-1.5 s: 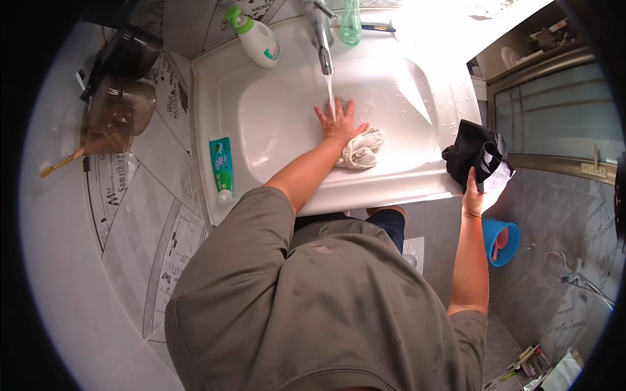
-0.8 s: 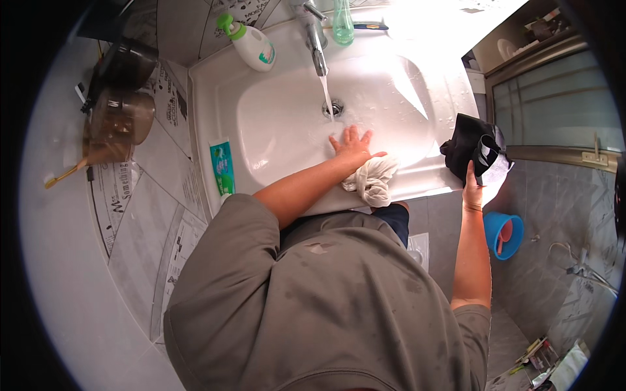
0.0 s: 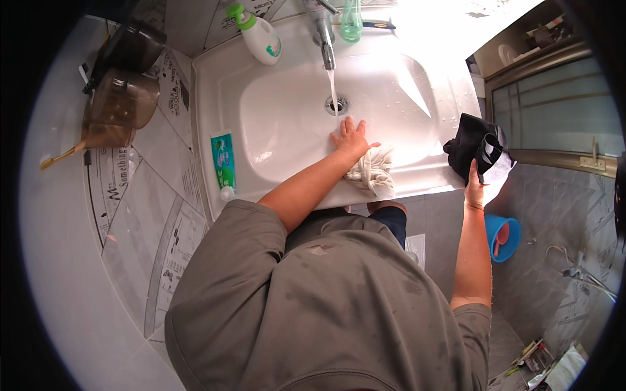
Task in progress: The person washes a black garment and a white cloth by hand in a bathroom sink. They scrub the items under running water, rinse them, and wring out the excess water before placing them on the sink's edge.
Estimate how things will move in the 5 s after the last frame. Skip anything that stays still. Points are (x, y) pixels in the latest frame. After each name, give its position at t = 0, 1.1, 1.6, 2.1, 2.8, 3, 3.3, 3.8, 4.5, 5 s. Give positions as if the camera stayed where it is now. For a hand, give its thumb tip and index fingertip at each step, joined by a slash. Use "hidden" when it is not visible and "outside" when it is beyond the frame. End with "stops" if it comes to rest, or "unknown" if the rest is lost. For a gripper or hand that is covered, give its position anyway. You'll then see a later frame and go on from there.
black garment: (477, 148) (477, 148) (478, 148) (480, 148) (481, 150) (482, 149) (481, 150) (470, 141) (337, 102) (338, 100)
white cloth: (372, 170) hidden (363, 143) (364, 142) (364, 142) (364, 142) (364, 142) (364, 142) hidden hidden
right hand: (472, 162)/(481, 153) (473, 161)/(481, 152) (473, 161)/(482, 152) (474, 161)/(485, 151) (474, 162)/(484, 153) (477, 161)/(486, 154) (477, 161)/(486, 154) (462, 143)/(488, 150) (323, 134)/(327, 86) (322, 123)/(331, 82)

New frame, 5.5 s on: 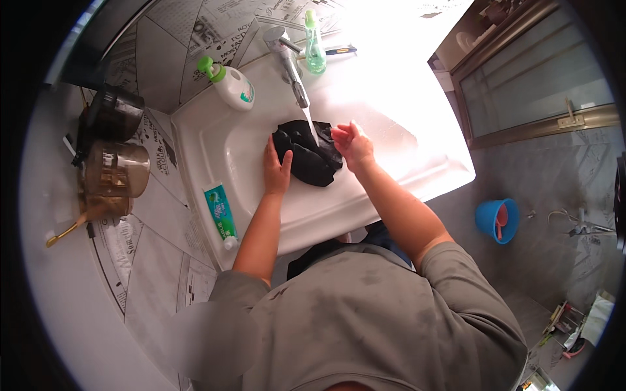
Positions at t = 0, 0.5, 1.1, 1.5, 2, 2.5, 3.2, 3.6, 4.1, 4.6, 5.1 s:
left hand: (290, 152)/(271, 136) (281, 122)/(300, 106) (278, 126)/(293, 112) (315, 120)/(330, 113) (412, 54)/(398, 48) (473, 168)/(470, 137) (323, 217)/(314, 198) (320, 217)/(314, 200) (358, 215)/(370, 202) (353, 208)/(360, 193) (365, 199)/(372, 186)
right hand: (350, 123)/(338, 126) (346, 114)/(330, 107) (333, 112)/(316, 108) (366, 120)/(350, 114) (466, 113)/(459, 108) (492, 158)/(484, 152) (331, 197)/(340, 182) (377, 219)/(360, 208) (445, 177)/(444, 163) (433, 189)/(440, 170) (433, 190)/(439, 170)

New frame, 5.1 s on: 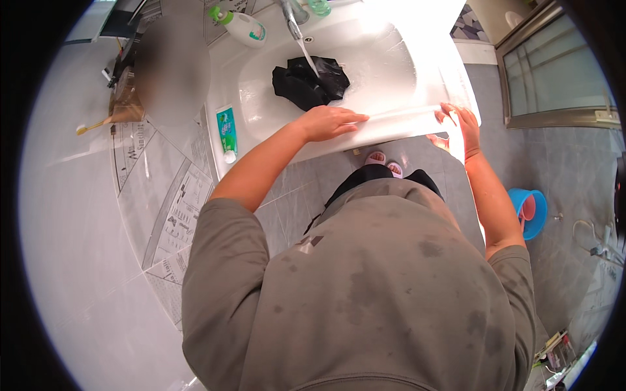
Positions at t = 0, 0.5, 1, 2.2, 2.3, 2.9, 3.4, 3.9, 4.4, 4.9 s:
left hand: (355, 128)/(367, 119) (358, 131)/(369, 121) (364, 126)/(374, 119) (383, 130)/(376, 112) (388, 130)/(376, 111) (382, 131)/(366, 107) (385, 128)/(369, 105) (396, 129)/(377, 99) (409, 131)/(398, 93) (416, 134)/(403, 91)
right hand: (436, 135)/(441, 111) (452, 120)/(447, 111) (452, 123)/(448, 116) (449, 125)/(445, 118) stops

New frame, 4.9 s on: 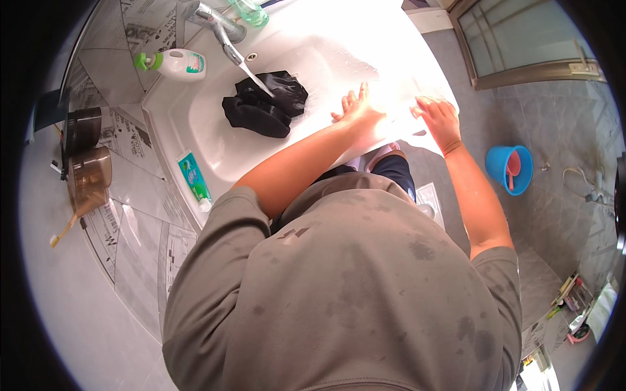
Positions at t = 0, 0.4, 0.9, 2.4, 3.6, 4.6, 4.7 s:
left hand: (390, 133)/(366, 89) (346, 141)/(321, 109) (324, 149)/(305, 119) (381, 136)/(361, 93) (354, 109)/(349, 89) (413, 104)/(414, 71) (418, 100)/(419, 68)
right hand: (420, 116)/(416, 111) (420, 115)/(416, 110) (421, 115)/(415, 108) (420, 116)/(416, 110) (418, 118)/(415, 111) (441, 85)/(458, 69) (442, 79)/(458, 68)

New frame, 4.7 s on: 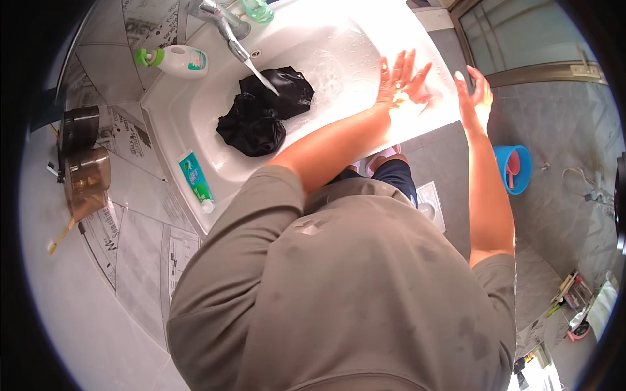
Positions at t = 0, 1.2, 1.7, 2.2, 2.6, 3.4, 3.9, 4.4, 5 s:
left hand: (425, 101)/(426, 68) (389, 145)/(397, 120) (348, 169)/(348, 144) (396, 145)/(399, 118) (366, 160)/(365, 137) (370, 150)/(367, 121) (368, 148)/(367, 122) (359, 152)/(358, 128) (355, 152)/(358, 128)
right hand: (450, 80)/(465, 70) (439, 76)/(449, 84) (438, 77)/(449, 83) (438, 76)/(445, 87) stops

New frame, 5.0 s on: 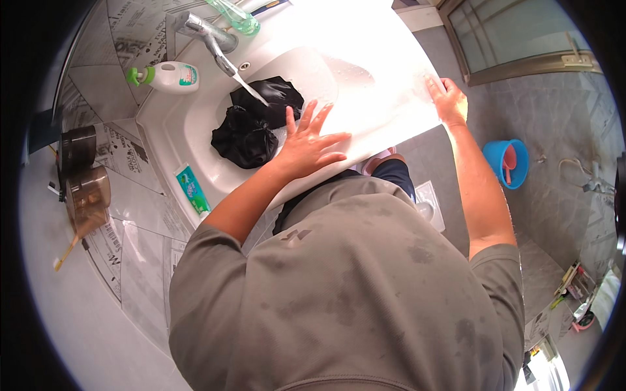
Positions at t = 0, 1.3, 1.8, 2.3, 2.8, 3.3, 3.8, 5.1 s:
left hand: (347, 158)/(348, 135) (272, 71)/(286, 66) (410, 113)/(413, 80) (289, 191)/(294, 162) (329, 160)/(336, 140) (358, 148)/(362, 125) (333, 166)/(342, 147) (285, 119)/(269, 98)

